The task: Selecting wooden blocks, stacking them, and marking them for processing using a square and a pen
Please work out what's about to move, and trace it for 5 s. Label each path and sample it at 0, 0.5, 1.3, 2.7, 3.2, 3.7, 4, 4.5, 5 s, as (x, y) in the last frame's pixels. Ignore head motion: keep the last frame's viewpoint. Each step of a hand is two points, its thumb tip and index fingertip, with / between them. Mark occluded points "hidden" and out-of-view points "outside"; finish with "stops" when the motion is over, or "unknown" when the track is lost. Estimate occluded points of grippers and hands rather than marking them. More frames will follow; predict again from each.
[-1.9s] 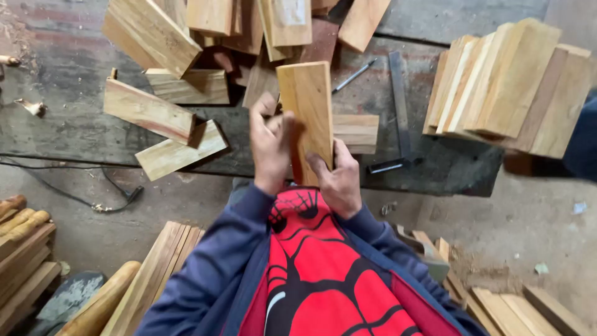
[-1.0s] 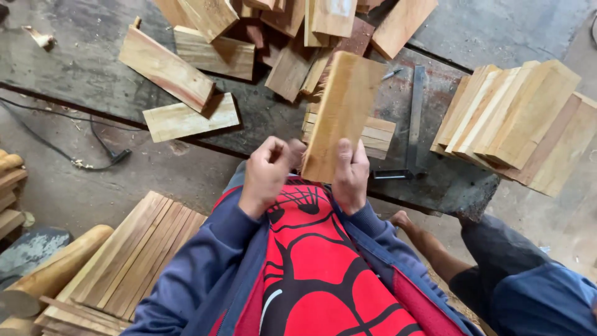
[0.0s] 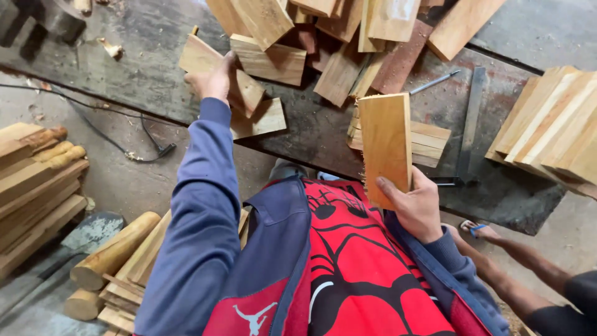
yellow wooden block with splintered edge: (386, 147) (394, 144) (475, 175) (509, 179) (509, 124) (441, 105) (432, 106) (420, 110) (408, 122)
red-streaked wooden block: (222, 75) (297, 89) (438, 165) (473, 159) (471, 133) (430, 115) (421, 116) (412, 128) (403, 132)
stack of short wooden blocks: (418, 143) (418, 143) (418, 143) (418, 143) (418, 143) (418, 143) (418, 143) (427, 154) (415, 156)
left hand: (236, 54)/(198, 74) (290, 107)/(272, 87) (438, 229)/(457, 178) (474, 186)/(481, 150) (480, 116)/(471, 102) (405, 117)/(402, 85) (404, 119)/(389, 89) (398, 109)/(381, 94) (387, 113)/(371, 100)
right hand: (380, 180)/(388, 172) (382, 172)/(389, 155) (443, 214)/(440, 173) (492, 218)/(469, 188) (510, 164)/(511, 134) (462, 132)/(486, 110) (458, 132)/(469, 110) (464, 125)/(458, 111) (450, 126)/(446, 118)

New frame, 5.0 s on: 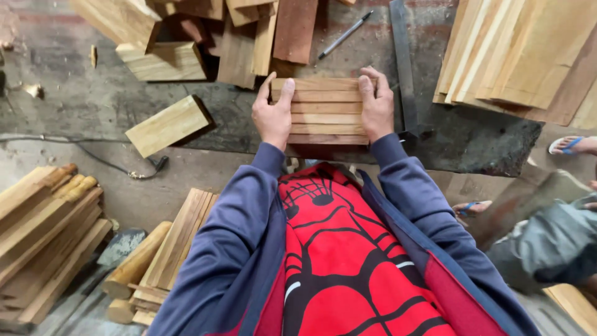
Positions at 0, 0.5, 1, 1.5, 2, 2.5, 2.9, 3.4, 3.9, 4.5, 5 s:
yellow wooden block with splintered edge: (319, 84) (322, 83) (323, 81) (320, 82) (323, 85) (328, 89) (326, 88) (325, 82) (326, 79) (307, 77) (356, 108)
red-streaked wooden block: (322, 96) (321, 95) (322, 93) (318, 99) (321, 98) (324, 102) (325, 100) (324, 96) (325, 91) (304, 89) (333, 116)
stack of short wooden blocks: (325, 121) (319, 120) (321, 118) (316, 122) (319, 125) (317, 128) (322, 125) (320, 122) (324, 116) (306, 112) (326, 120)
left hand: (290, 82)/(273, 72) (259, 101)/(270, 79) (279, 95)/(268, 78) (294, 143)/(306, 81) (282, 143)/(309, 81) (311, 162)/(290, 85) (289, 138)/(279, 115) (287, 136)/(276, 114) (285, 129)/(275, 112) (264, 136)/(269, 126) (329, 181)/(327, 129)
right hand: (365, 77)/(364, 68) (373, 97)/(379, 74) (370, 94)/(377, 74) (355, 163)/(332, 89) (352, 151)/(331, 94) (345, 167)/(346, 94) (355, 136)/(375, 116) (351, 135)/(375, 115) (354, 130)/(372, 114) (318, 146)/(289, 79) (377, 114)/(335, 111)

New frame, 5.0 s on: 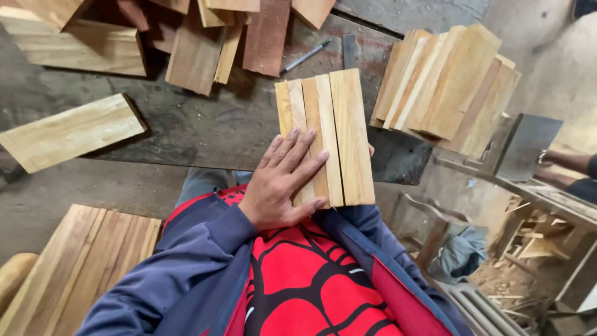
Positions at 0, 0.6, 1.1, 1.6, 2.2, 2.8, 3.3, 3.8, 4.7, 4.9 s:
yellow wooden block with splintered edge: (353, 135) (346, 148) (339, 154) (340, 148) (294, 91) (280, 94) (300, 96) (300, 97) (311, 72) (315, 55)
red-streaked wooden block: (329, 140) (320, 153) (316, 161) (310, 158) (275, 106) (264, 116) (273, 118) (256, 121) (240, 122) (240, 122)
stack of short wooden blocks: (308, 140) (298, 151) (292, 162) (293, 168) (273, 131) (270, 138) (278, 137) (273, 142) (260, 144) (259, 143)
left hand: (329, 203)/(329, 154) (290, 136)/(281, 122) (267, 76)/(234, 37) (328, 112)/(322, 61) (256, 155)/(221, 102) (240, 101)/(230, 88) (305, 111)/(294, 80) (315, 113)/(303, 84) (316, 77)/(302, 66) (320, 45)/(311, 45)
right hand: (368, 142)/(325, 134) (340, 139)/(306, 127) (337, 143)/(312, 130) (374, 140)/(341, 112) (299, 169)/(292, 96) (312, 110)/(329, 74) (306, 133)/(351, 111) (329, 134)/(355, 125) (327, 149)/(338, 141) (328, 149)/(339, 140)

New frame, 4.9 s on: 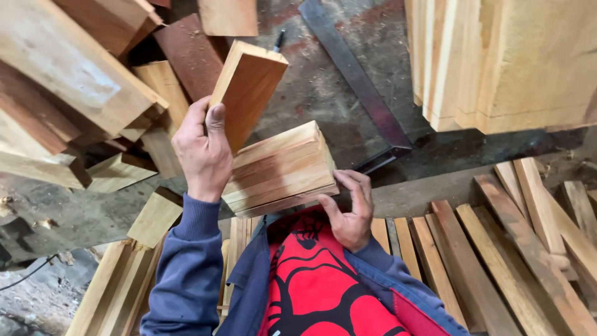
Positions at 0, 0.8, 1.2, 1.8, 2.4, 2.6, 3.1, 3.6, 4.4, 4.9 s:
yellow wooden block with splintered edge: (244, 95) (257, 164) (217, 159) (168, 200) (85, 195) (92, 192) (75, 207) stops
red-streaked wooden block: (272, 144) (315, 116) (315, 116) (315, 116) (315, 116) (307, 123) (296, 130) (277, 136) (273, 141) (291, 133)
stack of short wooden blocks: (280, 175) (307, 154) (307, 154) (307, 154) (307, 154) (291, 169) (282, 172) (276, 177) (271, 190) (288, 177)
left hand: (216, 105)/(220, 100) (225, 143)/(249, 166) (171, 167)/(207, 179) (147, 244)/(151, 241) (56, 209)/(63, 208) (61, 203)/(68, 206) (219, 213)/(186, 190) (199, 215)/(193, 183) (268, 246)/(197, 211) (257, 208)/(236, 172)
right hand: (320, 196)/(336, 174) (248, 230)/(237, 202) (234, 299)/(229, 271) (239, 227)/(238, 229) (293, 233)/(242, 180) (281, 205)/(226, 176) (266, 216)/(231, 173) (313, 178)/(308, 139) (298, 239)/(249, 176) (313, 217)/(252, 170)

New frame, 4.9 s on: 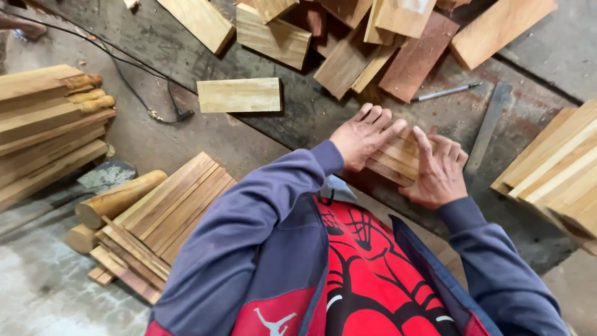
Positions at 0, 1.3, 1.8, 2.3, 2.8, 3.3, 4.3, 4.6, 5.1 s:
pale wooden block: (239, 95) (353, 158) (370, 192) (402, 213) (370, 197) (370, 181) (379, 180) (380, 186) (377, 187)
left hand: (357, 157)/(402, 121) (321, 199)/(331, 148) (346, 197)/(353, 156) (386, 253)/(375, 204) (344, 185)/(345, 181) (338, 168)/(328, 157) (340, 167)/(340, 144) (347, 170)/(346, 131) (357, 180)/(352, 128)
right hand: (400, 194)/(417, 129) (328, 197)/(362, 175) (373, 231)/(388, 218) (412, 251)/(417, 233) (394, 224)/(406, 215) (401, 207)/(417, 207) (410, 203)/(427, 195) (403, 204)/(447, 194) (419, 191)/(444, 176)

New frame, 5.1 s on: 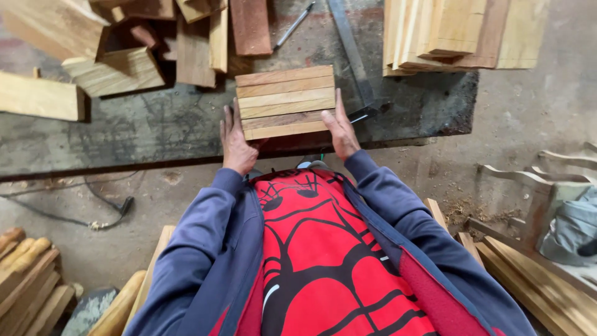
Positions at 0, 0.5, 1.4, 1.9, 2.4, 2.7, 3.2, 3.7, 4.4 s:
red-streaked wooden block: (285, 76) (285, 76) (301, 71) (299, 74) (305, 70) (304, 72) (298, 71) (297, 71) (302, 70)
stack of short wooden blocks: (286, 101) (294, 95) (315, 89) (314, 87) (317, 84) (314, 86) (310, 86) (299, 91) (307, 86)
pale wooden block: (287, 130) (301, 123) (323, 116) (324, 113) (316, 114) (322, 113) (319, 114) (300, 118) (318, 115)
metal try square: (353, 54) (353, 60) (357, 94) (333, 88) (333, 96) (333, 95) (334, 97) (339, 92) (337, 89)
left hand: (274, 139)/(236, 98) (299, 163)/(266, 100) (325, 129)/(327, 59) (331, 134)/(326, 57) (328, 100)/(325, 57) (326, 127)/(323, 53) (318, 129)/(320, 54) (301, 84)/(293, 55) (315, 132)/(317, 52)
right hand: (325, 112)/(338, 88) (370, 101)/(389, 84) (364, 142)/(377, 126) (340, 126)/(352, 115) (340, 126)/(353, 111) (341, 125)/(353, 110) (340, 126)/(352, 111) (335, 129)/(351, 112) (336, 131)/(351, 112)

